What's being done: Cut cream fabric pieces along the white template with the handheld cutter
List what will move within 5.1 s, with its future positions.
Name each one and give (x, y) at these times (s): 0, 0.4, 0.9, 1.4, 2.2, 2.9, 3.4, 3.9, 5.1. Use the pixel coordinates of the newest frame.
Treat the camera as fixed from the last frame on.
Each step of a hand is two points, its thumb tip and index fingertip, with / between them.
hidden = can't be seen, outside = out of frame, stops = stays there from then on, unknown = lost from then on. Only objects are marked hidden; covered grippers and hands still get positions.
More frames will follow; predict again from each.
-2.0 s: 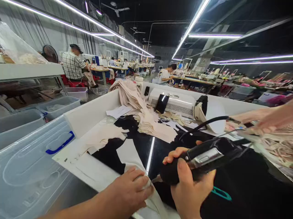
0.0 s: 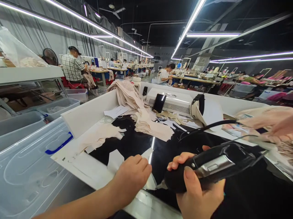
black handheld cutter: (213, 167) (213, 167) (212, 168) (205, 156) (197, 150) (205, 164) (201, 158) (196, 153) (197, 157)
cream fabric piece: (135, 169) (135, 168) (135, 168) (137, 168) (138, 168) (144, 189) (144, 190) (145, 189) (138, 190)
left hand: (144, 169)/(144, 175) (152, 189)/(152, 192) (150, 187)/(153, 187) (150, 189)/(155, 189) (153, 201)/(157, 190) (149, 193)/(150, 187) (144, 193)/(149, 186) (145, 193)/(150, 186) (140, 182)/(144, 180)
right hand: (183, 160)/(203, 149) (183, 161)/(203, 149) (184, 162)/(205, 150) (181, 149)/(204, 139) (174, 145)/(196, 135) (179, 159)/(198, 146) (177, 155)/(196, 143) (171, 148)/(191, 138) (172, 153)/(190, 142)

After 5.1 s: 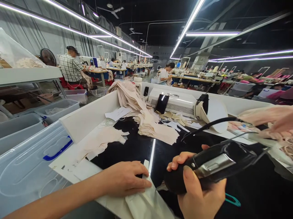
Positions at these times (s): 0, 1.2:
black handheld cutter: (213, 166) (195, 151)
right hand: (182, 160)/(203, 148) (172, 147)/(189, 138)

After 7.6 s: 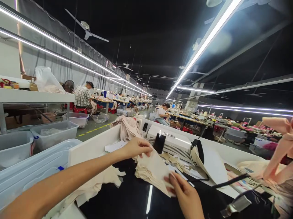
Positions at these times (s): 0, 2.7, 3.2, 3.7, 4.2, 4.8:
black handheld cutter: (240, 206) (240, 206) (240, 206) outside (197, 189) (186, 182)
cream fabric piece: (94, 181) outside outside outside outside outside
left hand: (152, 151)/(153, 154) outside/(156, 211) outside outside outside outside

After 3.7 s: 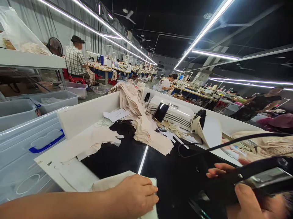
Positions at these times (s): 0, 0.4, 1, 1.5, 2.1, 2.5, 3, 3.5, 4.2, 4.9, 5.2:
black handheld cutter: (256, 186) (207, 155) (197, 148) (197, 149) (197, 148) (195, 148) (193, 148) (189, 148) (236, 181) stops
cream fabric piece: (130, 189) (128, 188) (123, 188) (121, 187) (120, 187) (119, 187) (119, 188) (119, 188) (124, 170) stops
left hand: (154, 204)/(153, 206) (158, 209)/(157, 197) (159, 208)/(157, 199) (156, 205)/(155, 199) (156, 208)/(155, 197) (156, 207)/(155, 198) (155, 209)/(153, 198) (155, 207)/(154, 198) (154, 203)/(157, 202) (151, 210)/(153, 202) (151, 212)/(154, 204)
right hand: (227, 174)/(238, 163) (196, 158)/(202, 151) (196, 159)/(195, 150) (191, 160)/(192, 151) (193, 160)/(194, 150) (189, 159)/(191, 151) (187, 158)/(190, 150) (183, 158)/(186, 150) (213, 189)/(213, 172) (208, 188)/(208, 171) (207, 189)/(208, 172)

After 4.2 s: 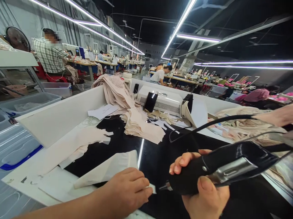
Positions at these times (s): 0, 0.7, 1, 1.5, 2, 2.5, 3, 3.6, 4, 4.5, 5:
black handheld cutter: (222, 169) (217, 168) (217, 167) (222, 170) (222, 178) (222, 177) (220, 174) (219, 174) (218, 176) (203, 158) (195, 154)
left hand: (150, 192)/(152, 190) (148, 199)/(149, 191) (148, 201)/(151, 193) (148, 199)/(151, 191) (148, 197)/(150, 189) (148, 199)/(150, 190) (147, 200)/(150, 190) (144, 197)/(147, 189) (139, 193)/(145, 185) (141, 195)/(142, 187) (143, 194)/(144, 185)
right hand: (201, 172)/(200, 153) (196, 171)/(196, 154) (195, 173)/(195, 155) (198, 170)/(196, 154) (202, 185)/(195, 158) (201, 182)/(196, 159) (200, 178)/(198, 158) (197, 176)/(196, 158) (198, 176)/(197, 158) (183, 157)/(189, 145) (174, 154)/(182, 144)

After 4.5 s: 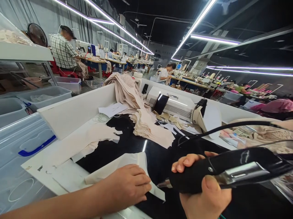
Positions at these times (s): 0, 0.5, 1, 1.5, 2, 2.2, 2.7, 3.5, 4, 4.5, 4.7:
black handheld cutter: (229, 172) (218, 166) (229, 174) (227, 179) (239, 188) (238, 186) (229, 162) (210, 164) (200, 161) (201, 166) (203, 169)
cream fabric piece: (127, 164) (127, 163) (127, 163) (127, 163) (126, 163) (126, 163) (141, 179) (133, 186) (129, 187) stops
left hand: (147, 198)/(149, 190) (149, 197)/(151, 188) (148, 197)/(149, 191) (147, 198)/(151, 190) (147, 198)/(150, 190) (147, 196)/(153, 186) (136, 188)/(140, 192) (144, 188)/(158, 180) (141, 188)/(151, 179) (141, 189)/(155, 179) (142, 192)/(157, 178)
right hand: (204, 168)/(209, 155) (193, 163)/(200, 153) (201, 168)/(207, 157) (200, 178)/(201, 161) (212, 185)/(211, 166) (210, 181)/(212, 165) (204, 157)/(212, 151) (193, 161)/(198, 155) (183, 159)/(184, 155) (182, 167)/(186, 156) (181, 167)/(188, 157)

